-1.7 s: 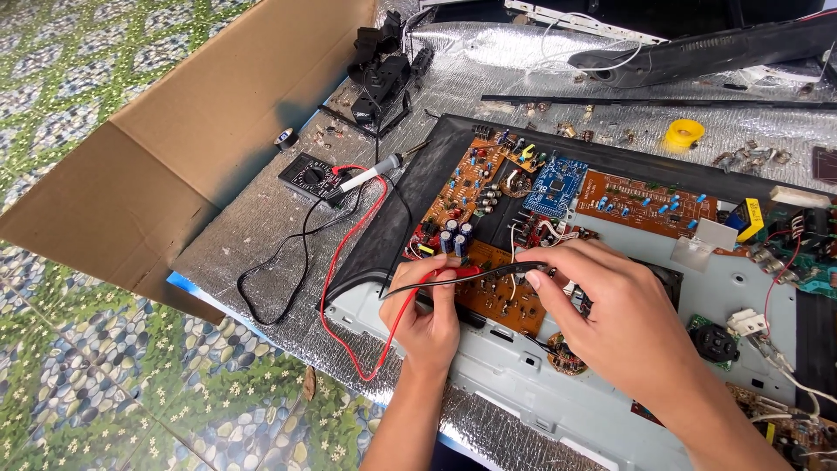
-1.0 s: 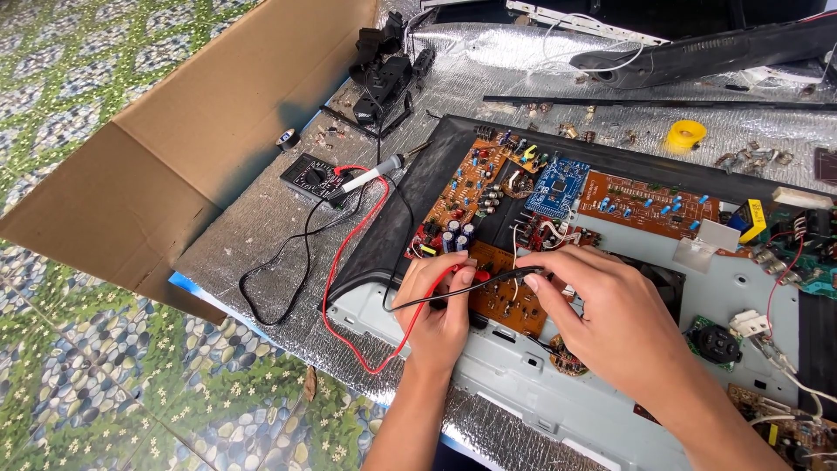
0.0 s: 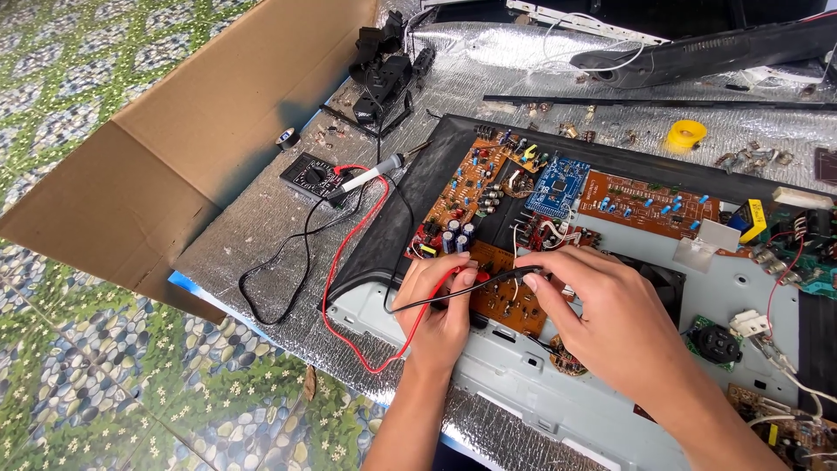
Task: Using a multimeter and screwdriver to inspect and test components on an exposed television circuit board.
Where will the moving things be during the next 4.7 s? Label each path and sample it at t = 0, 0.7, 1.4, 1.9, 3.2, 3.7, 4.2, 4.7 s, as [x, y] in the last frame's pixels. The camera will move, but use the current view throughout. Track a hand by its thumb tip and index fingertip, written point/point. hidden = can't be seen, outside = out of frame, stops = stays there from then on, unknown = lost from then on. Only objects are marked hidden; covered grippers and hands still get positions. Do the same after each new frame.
right hand: [531, 281]/[517, 265] [533, 283]/[519, 265] [532, 283]/[519, 266] [532, 283]/[519, 266] [531, 283]/[517, 267] [527, 281]/[516, 268] [525, 285]/[518, 278] [521, 291]/[516, 286]

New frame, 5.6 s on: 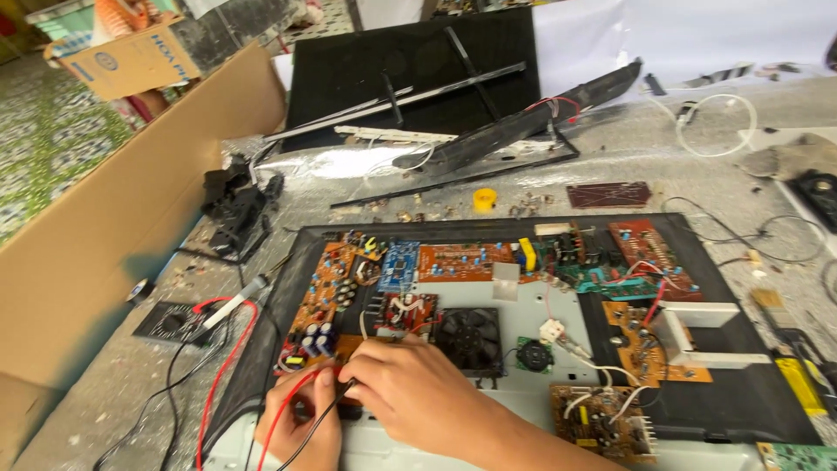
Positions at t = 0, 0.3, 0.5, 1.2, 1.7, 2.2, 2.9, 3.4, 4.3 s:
black multimeter probe: [347, 385] [348, 389] [352, 388] [362, 378] stops
right hand: [350, 390]/[344, 384] [351, 390]/[345, 386] [355, 392]/[345, 388] [365, 388]/[354, 377] [370, 377]/[359, 372] [364, 384]/[357, 375] stops

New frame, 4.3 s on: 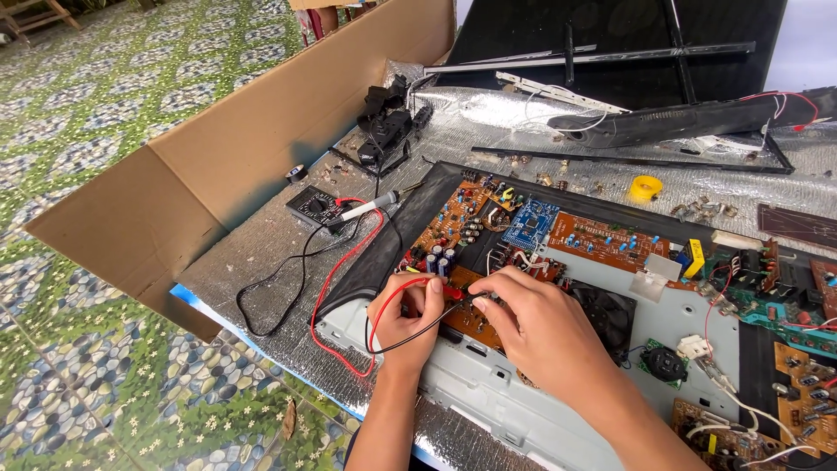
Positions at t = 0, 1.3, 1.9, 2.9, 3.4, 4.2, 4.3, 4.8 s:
left hand: [434, 278]/[437, 283] [430, 279]/[435, 283] [431, 278]/[434, 283] [430, 278]/[435, 283] [430, 280]/[428, 276] [421, 274]/[411, 268] [420, 272]/[415, 266] [424, 273]/[419, 266]

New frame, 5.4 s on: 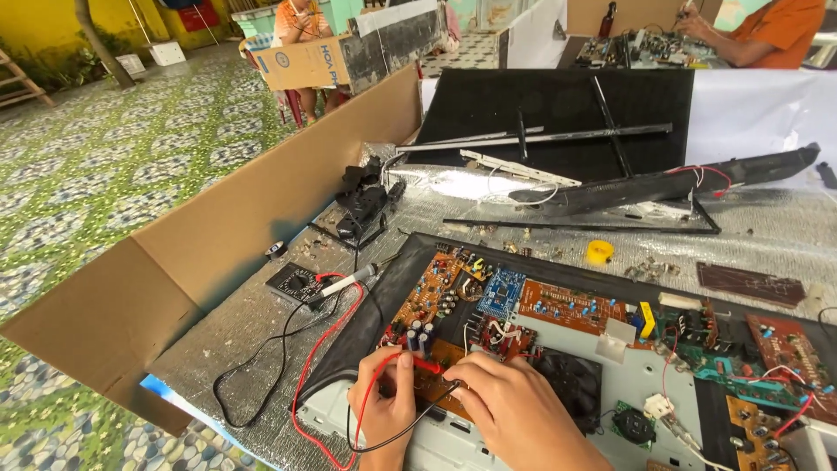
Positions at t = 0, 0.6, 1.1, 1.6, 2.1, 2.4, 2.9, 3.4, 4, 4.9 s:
red multimeter probe: [422, 364] [427, 361] [429, 364] [431, 363] [425, 366] [425, 365] [426, 364] [426, 365] [405, 362] [401, 363]
black multimeter probe: [454, 383] [457, 379] [461, 383] [458, 378] [465, 384] [466, 380] [472, 376] [484, 359] [456, 372] [443, 376]
left hand: [405, 357]/[401, 350] [409, 356]/[405, 350] [410, 358]/[407, 354] [412, 363]/[407, 356] [405, 361]/[401, 356] [406, 360]/[404, 353] [408, 362]/[403, 356] [406, 364]/[402, 358] [387, 360]/[388, 348] [391, 353]/[392, 343]
right hand: [458, 390]/[447, 380] [465, 390]/[453, 376] [466, 395]/[455, 382] [467, 395]/[455, 378] [476, 391]/[460, 379] [474, 389]/[460, 373] [480, 385]/[466, 371] [488, 368]/[469, 348] [465, 377]/[458, 362] [458, 388]/[452, 376]

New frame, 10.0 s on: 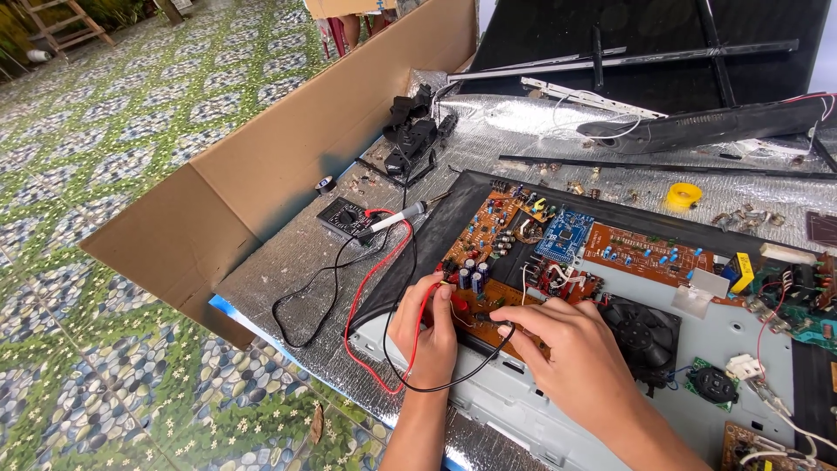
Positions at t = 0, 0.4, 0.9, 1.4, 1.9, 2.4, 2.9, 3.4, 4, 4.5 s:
red multimeter probe: [455, 300] [455, 300] [454, 299] [455, 300] [456, 300] [456, 300] [456, 301] [459, 303] [473, 298] [475, 299]
black multimeter probe: [496, 319] [496, 320] [495, 319] [496, 319] [496, 320] [496, 318] [496, 318] [549, 309] [530, 305] [524, 309]
left hand: [443, 287]/[444, 279] [442, 287]/[444, 278] [442, 287]/[444, 279] [443, 287]/[444, 279] [442, 287]/[443, 279] [442, 288]/[443, 279] [443, 288]/[443, 279] [443, 299]/[438, 294] [461, 298]/[456, 291] [459, 293]/[458, 287]
right hand: [506, 334]/[494, 318] [506, 334]/[494, 318] [507, 334]/[494, 318] [506, 334]/[495, 317] [506, 333]/[495, 316] [509, 333]/[495, 315] [508, 333]/[496, 317] [552, 321]/[535, 297] [537, 317]/[521, 297] [529, 321]/[514, 302]

